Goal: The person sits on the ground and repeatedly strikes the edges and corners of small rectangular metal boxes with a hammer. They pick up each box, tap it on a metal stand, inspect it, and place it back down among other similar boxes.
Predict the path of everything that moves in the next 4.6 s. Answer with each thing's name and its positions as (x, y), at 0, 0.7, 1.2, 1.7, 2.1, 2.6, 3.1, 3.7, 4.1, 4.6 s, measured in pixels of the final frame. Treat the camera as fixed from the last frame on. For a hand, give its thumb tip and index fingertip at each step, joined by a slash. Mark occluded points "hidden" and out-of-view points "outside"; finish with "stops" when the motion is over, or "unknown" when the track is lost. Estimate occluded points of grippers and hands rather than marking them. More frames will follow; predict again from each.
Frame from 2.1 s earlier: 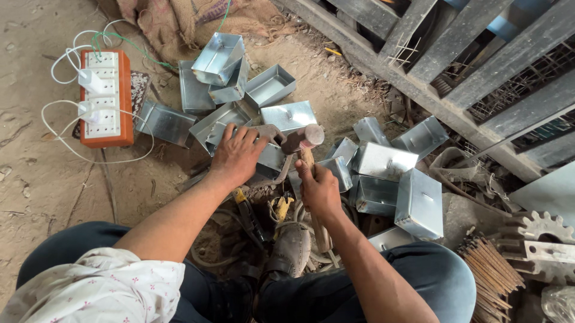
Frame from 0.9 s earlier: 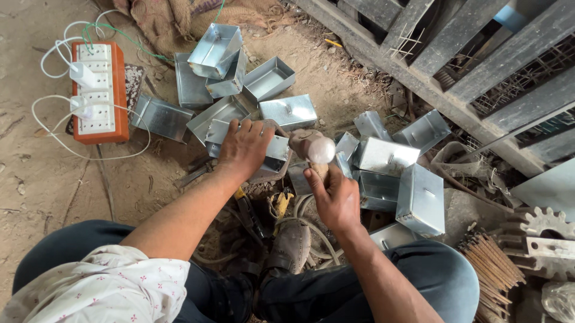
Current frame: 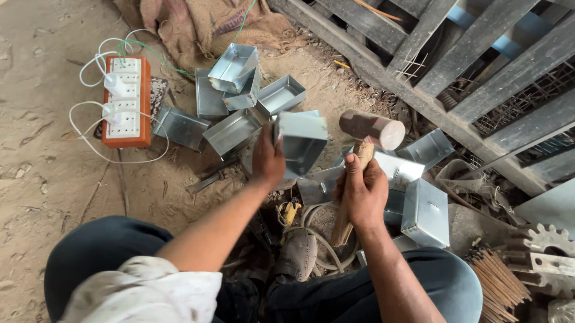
wooden-handled hammer: (364, 153) (309, 169) (303, 157) (307, 142) (299, 135) (325, 137) (351, 150) (312, 156) (316, 158) (310, 171)
rectangular sheet-metal box: (299, 142) (292, 168) (300, 170) (301, 158) (300, 159) (305, 154) (262, 154) (264, 160) (263, 156) (262, 155)
left hand: (280, 138)/(280, 128) (278, 156)/(278, 148) (287, 158)/(279, 146) (287, 157)/(282, 147) (288, 158)/(283, 148) (287, 156)/(283, 141) (265, 142)/(275, 132) (262, 148)/(269, 142) stops
right hand: (350, 156)/(345, 169) (297, 179)/(302, 185) (297, 169)/(308, 181) (298, 155)/(308, 172) (296, 145)/(305, 162) (318, 150)/(326, 170) (345, 156)/(341, 174) (306, 161)/(309, 181) (309, 164)/(313, 185) (301, 177)/(314, 194)

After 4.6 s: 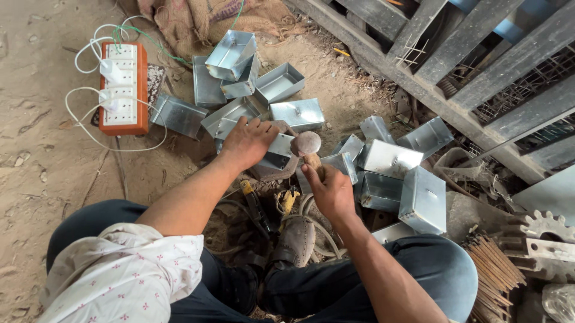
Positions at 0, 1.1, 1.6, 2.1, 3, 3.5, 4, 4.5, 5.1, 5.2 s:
wooden-handled hammer: (311, 161) (329, 152) (337, 149) (333, 149) (321, 155) (350, 143) (347, 145) (335, 146) (339, 148) (350, 146)
rectangular sheet-metal box: (262, 145) (264, 142) (266, 137) (275, 152) (275, 151) (294, 119) (280, 130) (287, 132) stops
left hand: (265, 137)/(271, 132) (257, 129)/(274, 120) (257, 154)/(263, 152) (274, 130)/(268, 140) (284, 134)/(281, 131) (287, 151)/(278, 119) (291, 153)/(284, 140) (299, 158)/(285, 153) (297, 157)/(283, 157) (295, 156)/(285, 150)
right hand: (303, 166)/(315, 184) (321, 156)/(320, 175) (328, 151)/(325, 169) (326, 152)/(326, 171) (314, 159)/(315, 181) (343, 147)/(337, 168) (339, 148)/(335, 155) (327, 153)/(328, 174) (334, 152)/(328, 173) (340, 151)/(333, 167)

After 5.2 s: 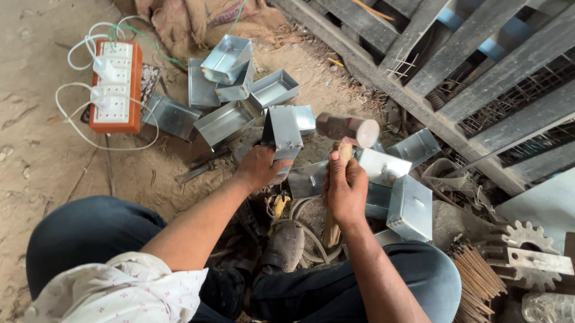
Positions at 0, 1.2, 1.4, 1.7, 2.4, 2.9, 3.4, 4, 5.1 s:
wooden-handled hammer: (345, 151) (341, 158) (349, 152) (355, 151) (351, 152) (317, 152) (361, 152) (344, 145) (273, 206)
rectangular sheet-metal box: (283, 135) (286, 140) (295, 138) (308, 145) (293, 131) (269, 134) (270, 135) (270, 136) (265, 125)
left hand: (292, 160)/(282, 154) (291, 160)/(277, 152) (295, 150)/(298, 135) (295, 150)/(309, 125) (299, 152)/(296, 145) (285, 155)/(280, 155) (288, 156)/(281, 161) (287, 156)/(285, 159) (281, 151)/(271, 143)
right hand: (334, 155)/(328, 171) (331, 162)/(326, 180) (343, 155)/(333, 172) (350, 155)/(335, 166) (345, 156)/(335, 173) (307, 159)/(311, 172) (336, 149)/(331, 165) (327, 150)/(326, 155) (270, 195)/(266, 209)

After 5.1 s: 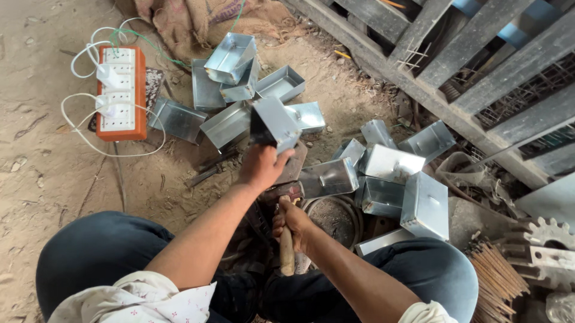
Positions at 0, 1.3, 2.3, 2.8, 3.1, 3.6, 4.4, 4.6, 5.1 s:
wooden-handled hammer: (285, 208) (303, 195) (311, 195) (362, 133) (329, 158) (331, 142) stops
rectangular sheet-metal box: (274, 126) (239, 94) (249, 106) (271, 131) stops
left hand: (292, 152)/(281, 144) (270, 118)/(260, 114) (276, 126)/(267, 126) (288, 155)/(281, 149) (288, 156)/(281, 152) stops
right hand: (281, 197)/(278, 212) (293, 195)/(291, 206) (298, 193)/(298, 196) (344, 154)/(340, 151) (314, 164)/(315, 165) (320, 152)/(320, 153) (320, 151)/(320, 160) (317, 147)/(321, 136) (317, 151)/(317, 145)

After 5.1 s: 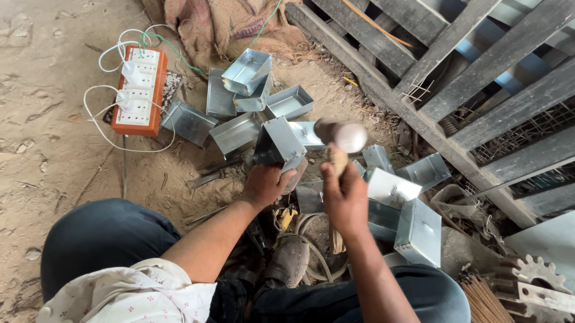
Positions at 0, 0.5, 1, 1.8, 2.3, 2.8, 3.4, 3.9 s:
wooden-handled hammer: (337, 157) (345, 149) (332, 148) (323, 167) (329, 174) (332, 174) (329, 173) (322, 174)
right hand: (324, 166)/(325, 160) (332, 160)/(329, 164) (322, 159)/(317, 170) (312, 175)/(317, 170) (314, 177)/(326, 190) (317, 179)/(323, 182) (314, 179)/(320, 184) (308, 184)/(320, 188)

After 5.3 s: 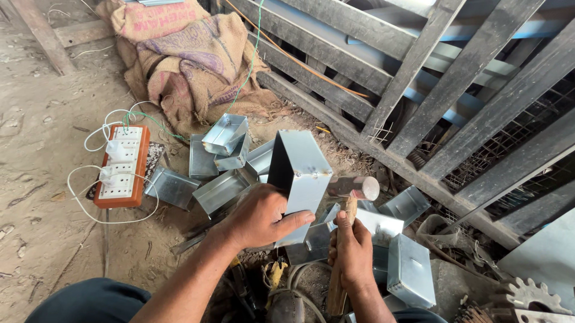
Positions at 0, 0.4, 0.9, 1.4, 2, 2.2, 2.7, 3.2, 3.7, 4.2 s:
wooden-handled hammer: (351, 205) (347, 207) (345, 208) (344, 208) (335, 200) (326, 206) (299, 216) (318, 213) (303, 244) (304, 244)
rectangular sheet-metal box: (299, 179) (303, 170) (304, 168) (298, 178) (270, 200) (267, 198) (263, 195) (268, 192) (279, 169) (295, 162)
left hand: (311, 216)/(291, 221) (312, 216)/(302, 213) (313, 217)/(299, 213) (311, 219)/(299, 217) (282, 226)/(274, 221) (279, 223)/(272, 219) (279, 220)/(271, 216) (283, 217)/(268, 219) (296, 190)/(292, 190) (306, 207)/(304, 201)
right hand: (342, 213)/(334, 224) (339, 214)/(331, 225) (337, 215)/(328, 227) (336, 215)/(328, 226) (332, 209)/(323, 222) (321, 216)/(319, 231) (302, 229)/(304, 235) (315, 222)/(311, 236) (292, 246)/(295, 260) (292, 248)/(298, 259)

